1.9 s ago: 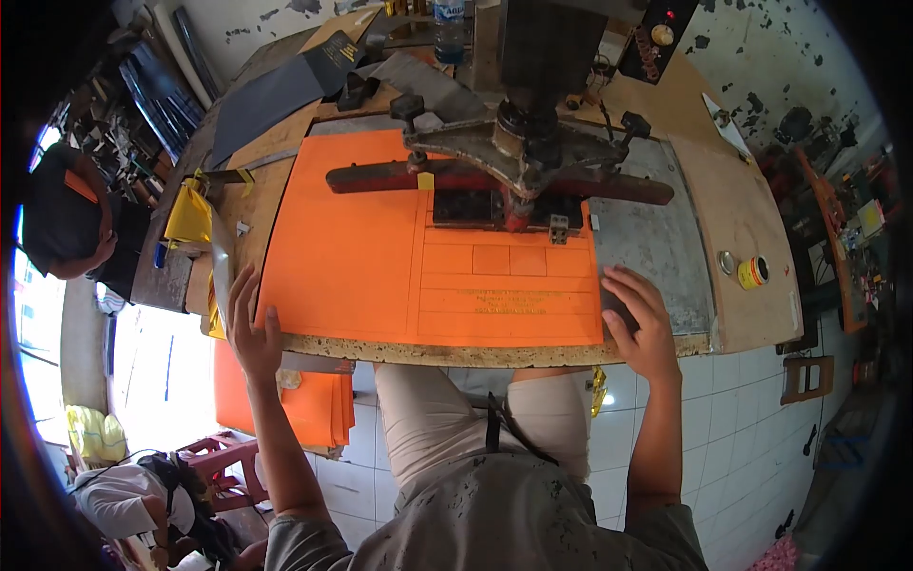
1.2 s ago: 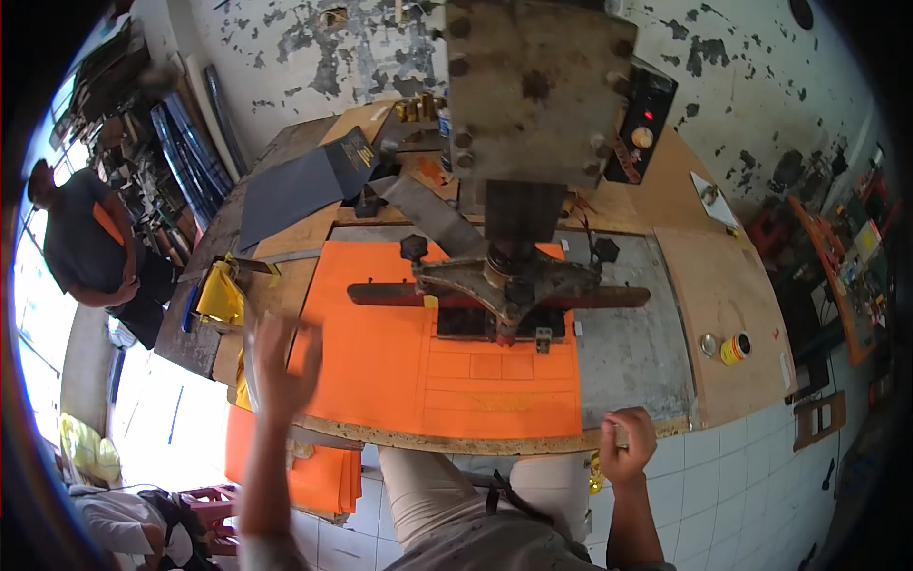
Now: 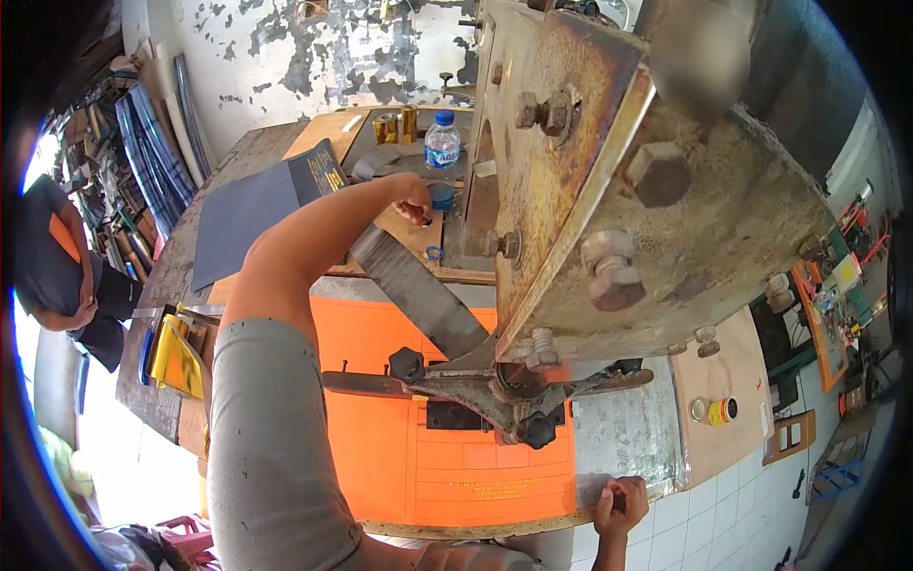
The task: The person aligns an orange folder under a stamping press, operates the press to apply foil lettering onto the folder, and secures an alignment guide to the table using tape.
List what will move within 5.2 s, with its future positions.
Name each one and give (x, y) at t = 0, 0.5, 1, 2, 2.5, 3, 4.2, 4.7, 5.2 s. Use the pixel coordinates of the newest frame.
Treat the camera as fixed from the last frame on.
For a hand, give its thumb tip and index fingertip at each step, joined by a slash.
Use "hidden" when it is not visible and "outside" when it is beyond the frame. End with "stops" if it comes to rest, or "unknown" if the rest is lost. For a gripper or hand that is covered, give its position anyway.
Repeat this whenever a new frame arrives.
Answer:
white tape roll: hidden hidden hidden hidden hidden hidden (542, 521) (557, 513) (559, 509)
small pale alignment guide block: hidden (417, 214) hidden hidden hidden hidden (486, 566) (508, 557) (538, 560)
left hand: (431, 217)/(425, 221) (420, 207)/(415, 210) (335, 197)/(329, 205) unknown
right hand: (604, 488)/(613, 484) (604, 488)/(611, 484) (639, 480)/(642, 476) unknown

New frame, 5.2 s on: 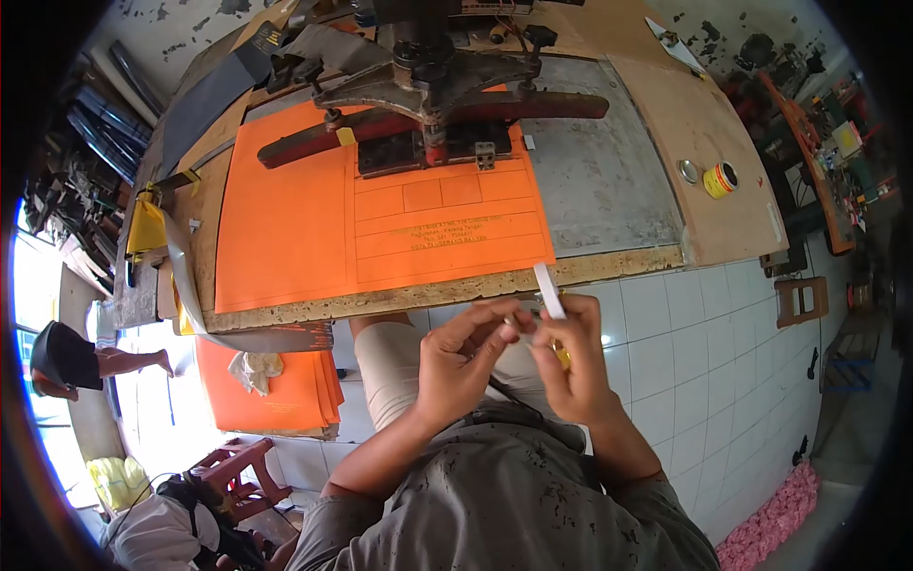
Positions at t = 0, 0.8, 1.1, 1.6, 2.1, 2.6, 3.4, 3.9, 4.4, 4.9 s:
white tape roll: (549, 295) (626, 342) (642, 350) (649, 345) (651, 361) (650, 361) (650, 356) (649, 358) stops
small pale alignment guide block: (511, 323) hidden hidden hidden hidden (605, 324) (621, 345) stops
left hand: (505, 326)/(513, 297) (602, 325)/(609, 310) (627, 354)/(634, 324) (628, 349)/(632, 337) (609, 324)/(638, 318) (593, 313)/(609, 304) (611, 355)/(623, 333) (617, 356)/(625, 344) (606, 350)/(613, 333) (607, 351)/(613, 336)
right hand: (534, 344)/(540, 333) (637, 362)/(635, 355) (629, 375)/(650, 378) (622, 375)/(649, 352) (643, 366)/(654, 350) (640, 366)/(652, 346) (635, 362)/(652, 342) (633, 362)/(648, 345) (633, 375)/(638, 350) (636, 380)/(641, 352)

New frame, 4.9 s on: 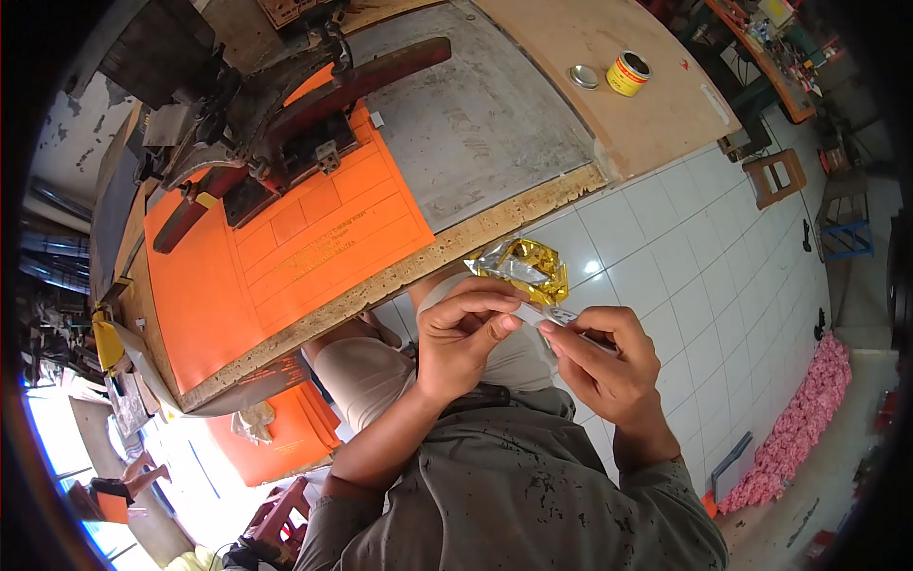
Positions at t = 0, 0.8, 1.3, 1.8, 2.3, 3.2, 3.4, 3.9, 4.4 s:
white tape roll: (576, 327) (571, 321) (581, 338) (571, 322) (566, 318) (551, 256) (533, 91) (480, 14) hidden
small pale alignment guide block: (526, 313) (533, 310) (543, 325) (526, 312) (527, 310) (398, 321) (369, 323) hidden hidden
left hand: (516, 325)/(515, 307) (512, 309)/(520, 297) (527, 339)/(542, 313) (511, 325)/(525, 299) (513, 325)/(525, 294) (492, 460)/(496, 455) (369, 330)/(366, 317) (328, 356)/(328, 357) (332, 365)/(331, 353)
right hand: (564, 349)/(546, 323) (567, 337)/(555, 320) (565, 341)/(557, 326) (555, 338)/(547, 318) (547, 336)/(543, 317) (580, 222)/(578, 220) (548, 54)/(543, 43) (478, 16)/outside unknown

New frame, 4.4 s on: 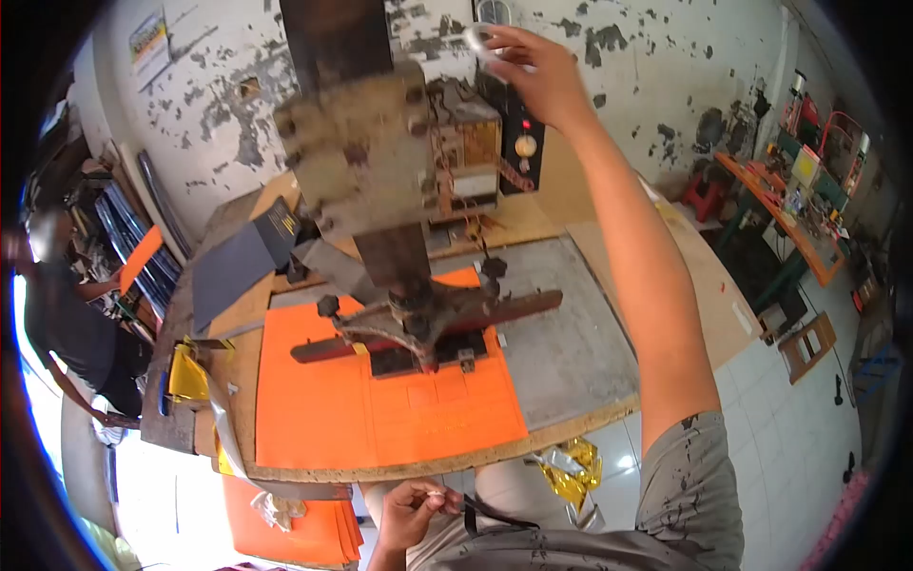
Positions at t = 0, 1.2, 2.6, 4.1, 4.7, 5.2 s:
small pale alignment guide block: hidden hidden (478, 484) (485, 482) (508, 484) (535, 464)
left hand: (439, 496)/(439, 489) (446, 457)/(445, 455) (477, 488)/(477, 474) (480, 486)/(481, 474) (507, 491)/(503, 477) (532, 473)/(532, 459)
right hand: (494, 67)/(488, 33) (545, 180)/(537, 181) (487, 482)/(493, 478) (496, 481)/(487, 472) (590, 492)/(592, 494) (539, 481)/(537, 467)

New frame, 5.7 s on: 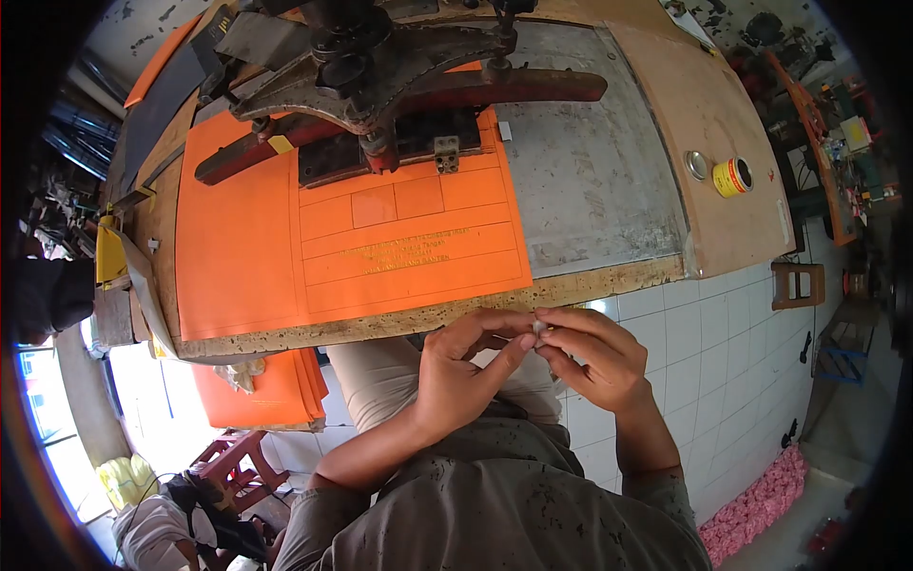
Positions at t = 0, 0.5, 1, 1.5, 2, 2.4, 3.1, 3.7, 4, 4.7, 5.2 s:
small pale alignment guide block: (539, 328) (533, 249) (531, 248) (532, 248) (532, 247) (532, 249) (532, 247) hidden hidden (529, 252) (529, 252)
left hand: (524, 342)/(525, 316) (501, 305)/(500, 267) (499, 295)/(499, 266) (498, 294)/(499, 265) (499, 293)/(498, 265) (500, 294)/(499, 265) (500, 295)/(501, 266) (509, 336)/(506, 284) (453, 361)/(441, 319) (412, 360)/(393, 322) (177, 289)/(174, 287)
right hand: (543, 349)/(546, 332) (549, 268)/(542, 251) (546, 269)/(539, 252) (546, 273)/(538, 254) (546, 274)/(540, 254) (547, 277)/(538, 257) (551, 272)/(537, 248) (528, 302)/(532, 244) (526, 307)/(532, 251) (526, 308)/(528, 261) (490, 328)/(497, 284)

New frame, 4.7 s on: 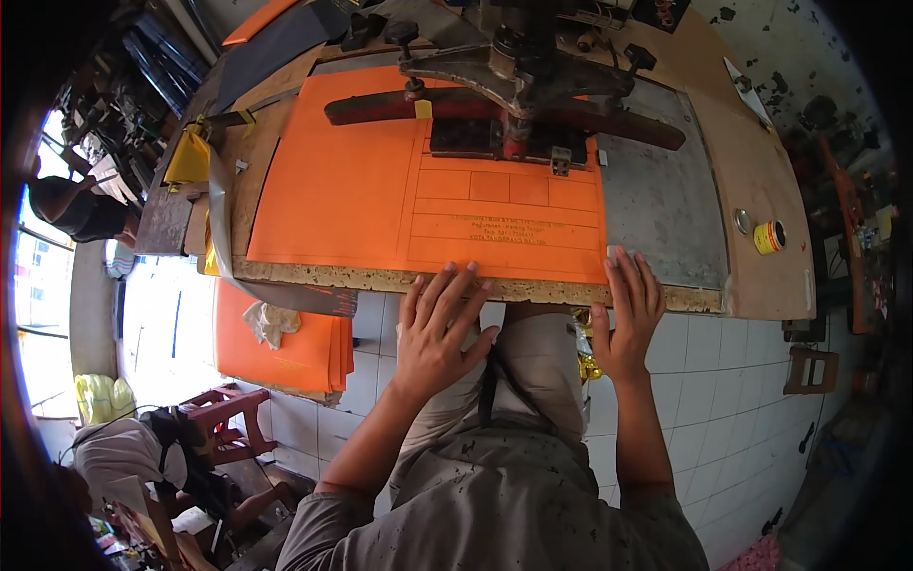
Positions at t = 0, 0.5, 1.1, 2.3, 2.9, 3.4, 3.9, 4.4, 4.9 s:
small dark guide strip with white backing: (242, 166) (242, 166) (263, 148) (509, 300) (516, 306) (524, 309) (504, 309) (515, 311) (538, 332)
left hand: (488, 329)/(488, 285) (268, 205)/(266, 201) (257, 158)/(262, 145) (489, 299)/(505, 282) (492, 313)/(501, 294) (505, 321)/(508, 304) (490, 313)/(497, 282) (497, 323)/(500, 300) (521, 337)/(527, 323)
right hand: (598, 301)/(608, 262) (564, 314)/(578, 278) (563, 321)/(583, 284) (525, 305)/(520, 299) (523, 316)/(524, 310) (527, 314)/(532, 310) (524, 348)/(522, 344) (533, 323)/(542, 311) (546, 323)/(559, 309)

